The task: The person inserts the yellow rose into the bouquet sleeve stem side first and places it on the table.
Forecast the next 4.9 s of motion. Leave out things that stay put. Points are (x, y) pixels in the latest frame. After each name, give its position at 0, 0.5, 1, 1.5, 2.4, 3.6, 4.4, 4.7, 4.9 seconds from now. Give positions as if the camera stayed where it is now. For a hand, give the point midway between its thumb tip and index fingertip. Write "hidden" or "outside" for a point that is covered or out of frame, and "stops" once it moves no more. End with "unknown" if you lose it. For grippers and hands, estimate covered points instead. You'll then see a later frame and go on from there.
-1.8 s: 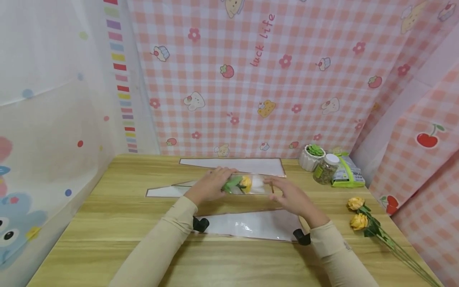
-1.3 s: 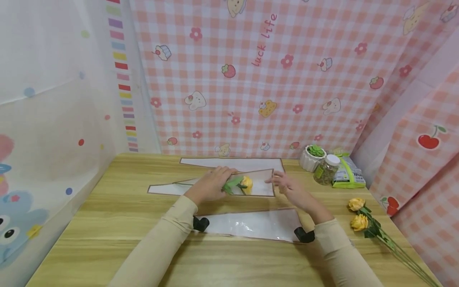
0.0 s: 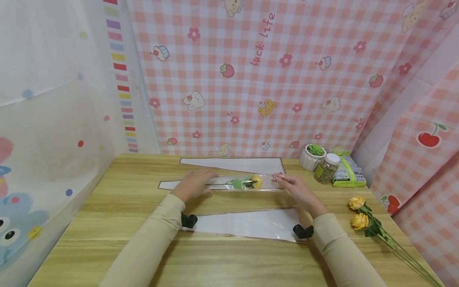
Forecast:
yellow rose: (242, 183) (248, 183) (251, 182) stops
clear and white bouquet sleeve: (245, 224) (245, 224) (245, 224) (245, 224) (239, 220) (234, 211) (234, 207) (235, 213) (234, 213)
left hand: (215, 182) (211, 182) (212, 181) (211, 186) (194, 213) (194, 208) stops
right hand: (271, 178) (278, 180) (281, 182) (287, 183) (285, 218) (286, 204) (293, 200) (287, 200) (282, 202)

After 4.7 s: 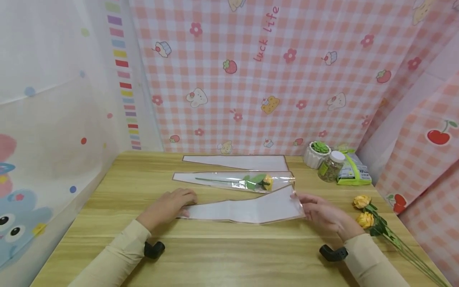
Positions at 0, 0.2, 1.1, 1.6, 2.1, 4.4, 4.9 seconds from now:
clear and white bouquet sleeve: (238, 210) (237, 211) (229, 208) (210, 204) (209, 203) (200, 202) (201, 202)
yellow rose: (371, 209) (371, 209) (371, 209) (371, 209) (371, 209) (371, 209) (389, 199)
left hand: (195, 206) (195, 205) (225, 197) (266, 200) (271, 201) (256, 198) (258, 198)
right hand: (291, 199) (286, 201) (276, 197) (270, 191) (265, 193) (377, 222) unknown

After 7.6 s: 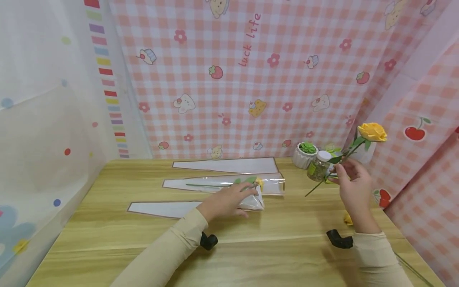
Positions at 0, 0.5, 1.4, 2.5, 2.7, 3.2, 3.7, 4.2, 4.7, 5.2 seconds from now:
clear and white bouquet sleeve: (194, 208) (195, 207) (199, 206) (201, 204) (201, 205) (200, 203) (201, 200) (200, 199) stops
yellow rose: (355, 147) (336, 149) (316, 155) (310, 170) (308, 174) (303, 179) (293, 181) (285, 185) stops
left hand: (252, 202) (254, 203) (257, 203) (260, 197) (260, 197) (261, 195) (260, 191) (258, 187) (257, 185) (255, 185)
right hand: (330, 163) (315, 164) (292, 170) (287, 178) (284, 179) (277, 185) (271, 186) (266, 187) (266, 191) (288, 198)

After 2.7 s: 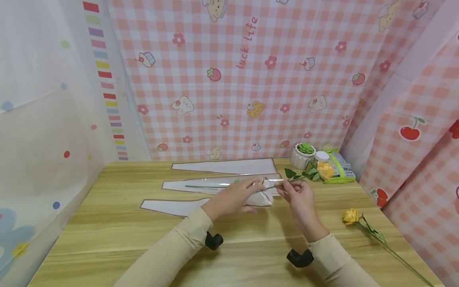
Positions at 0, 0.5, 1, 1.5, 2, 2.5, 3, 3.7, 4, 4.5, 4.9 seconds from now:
yellow rose: (306, 175) (301, 179) (291, 181) (284, 185) (283, 186) (281, 187) (281, 187) (277, 187) (273, 187) (258, 191) (253, 193)
left hand: (259, 197) (260, 196) (259, 192) (257, 188) stops
right hand: (282, 180) (276, 185) (270, 186) (265, 187) (265, 191) (286, 198) (295, 183) (291, 174) (286, 173) (272, 181) (267, 186)

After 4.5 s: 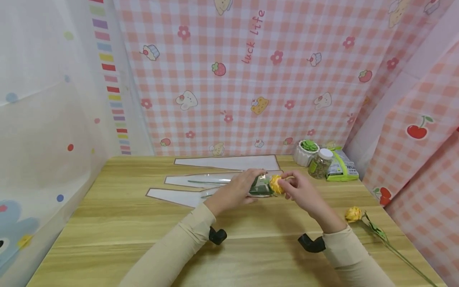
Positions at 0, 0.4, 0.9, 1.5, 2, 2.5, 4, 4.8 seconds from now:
clear and white bouquet sleeve: (204, 198) (205, 197) (205, 194) (195, 204) (225, 202) stops
yellow rose: (261, 187) (257, 189) (251, 192) (247, 193) (251, 201) (253, 204) (253, 201) (253, 199)
left hand: (259, 184) (259, 184) (261, 185) (253, 185) (223, 200) (206, 200) (198, 197) (197, 197)
right hand: (276, 177) (271, 182) (262, 184) (264, 193) (275, 203) (277, 206) (281, 190) (278, 165)

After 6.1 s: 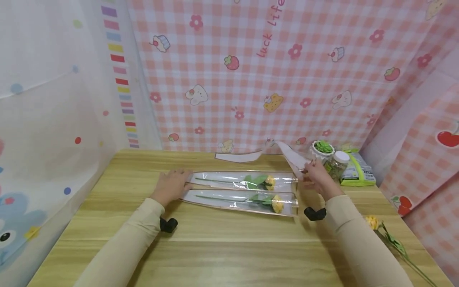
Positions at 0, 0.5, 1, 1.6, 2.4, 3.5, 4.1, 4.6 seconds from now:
clear and white bouquet sleeve: (235, 180) (233, 175) (232, 159) (237, 164) stops
yellow rose: (256, 181) (255, 174) (252, 161) (257, 161) stops
clear and white bouquet sleeve: (233, 200) (233, 200) (233, 200) (233, 200) (230, 188) (236, 180) stops
clear and white bouquet sleeve: (268, 146) (266, 133) (252, 132) (271, 100) (258, 151) (248, 157) (241, 192) (238, 200)
yellow rose: (262, 200) (262, 200) (262, 200) (262, 200) (256, 188) (268, 180) stops
left hand: (194, 177) (197, 172) (201, 163) (201, 167) (194, 183) (222, 163) (216, 190) (220, 195)
right hand: (301, 164) (292, 158) (287, 146) (299, 137) (291, 168) (292, 160) (291, 189) (279, 197)

